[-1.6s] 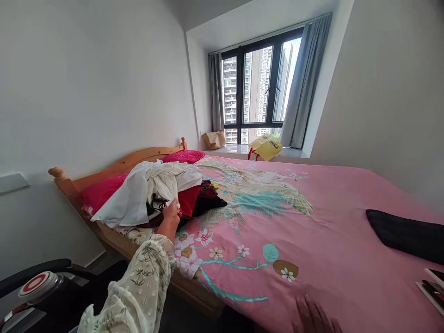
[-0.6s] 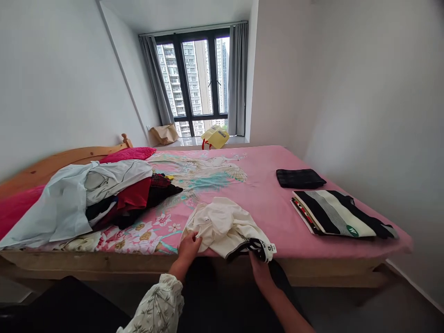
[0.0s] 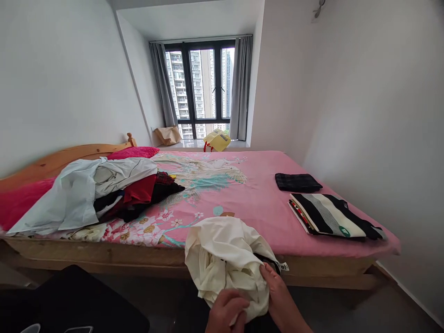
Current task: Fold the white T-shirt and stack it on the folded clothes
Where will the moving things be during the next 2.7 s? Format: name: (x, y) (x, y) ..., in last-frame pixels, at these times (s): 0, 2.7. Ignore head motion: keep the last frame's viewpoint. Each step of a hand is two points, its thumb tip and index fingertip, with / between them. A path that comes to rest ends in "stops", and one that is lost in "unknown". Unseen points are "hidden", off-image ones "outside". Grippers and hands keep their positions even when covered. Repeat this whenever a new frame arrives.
white T-shirt with black trim: (225, 262) (260, 283)
left hand: (243, 313)/(249, 305) (216, 262)/(245, 274)
right hand: (258, 263)/(251, 265) (300, 249)/(289, 239)

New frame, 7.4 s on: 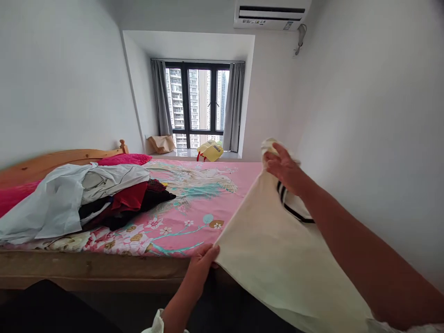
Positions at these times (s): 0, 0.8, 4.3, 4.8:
white T-shirt with black trim: (281, 254) (238, 254) (223, 165) (218, 225)
left hand: (219, 249)/(221, 258) (181, 274)/(180, 265) (138, 117)/(138, 113) (161, 247)/(165, 242)
right hand: (259, 164)/(259, 145) (288, 301)/(282, 285) (321, 124)/(312, 115) (272, 254)/(265, 250)

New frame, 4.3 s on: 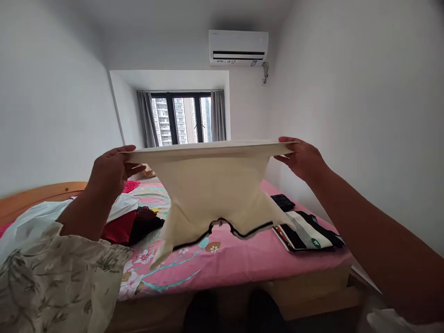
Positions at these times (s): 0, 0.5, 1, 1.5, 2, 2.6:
white T-shirt with black trim: (212, 190) (214, 250) (215, 272) (213, 273) (218, 285) (219, 283)
left hand: (132, 156)/(131, 151) (154, 286)/(159, 279) outside/(155, 322) outside/(139, 323) outside/(175, 332) outside
right hand: (287, 147)/(279, 141) (271, 274)/(264, 270) (285, 326)/(273, 316) (289, 328)/(276, 316) outside outside

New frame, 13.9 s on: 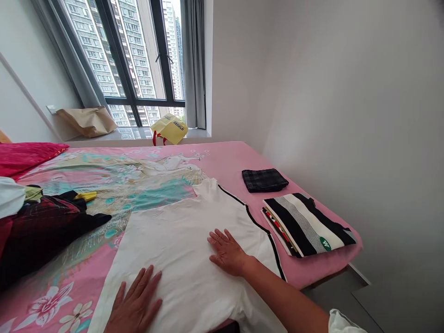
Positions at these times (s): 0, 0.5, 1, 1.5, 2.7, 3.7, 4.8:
white T-shirt with black trim: (187, 264) (187, 264) (189, 246) (184, 241) (190, 238) stops
left hand: (154, 302)/(156, 275) (175, 244)/(176, 232) (138, 220)/(134, 215) (134, 214)/(133, 213) (161, 218)/(160, 209) stops
right hand: (214, 253)/(211, 236) (214, 229)/(215, 217) (224, 215)/(229, 205) (224, 215)/(229, 205) (214, 180)/(214, 181) (202, 215)/(200, 207) (217, 207)/(217, 201)

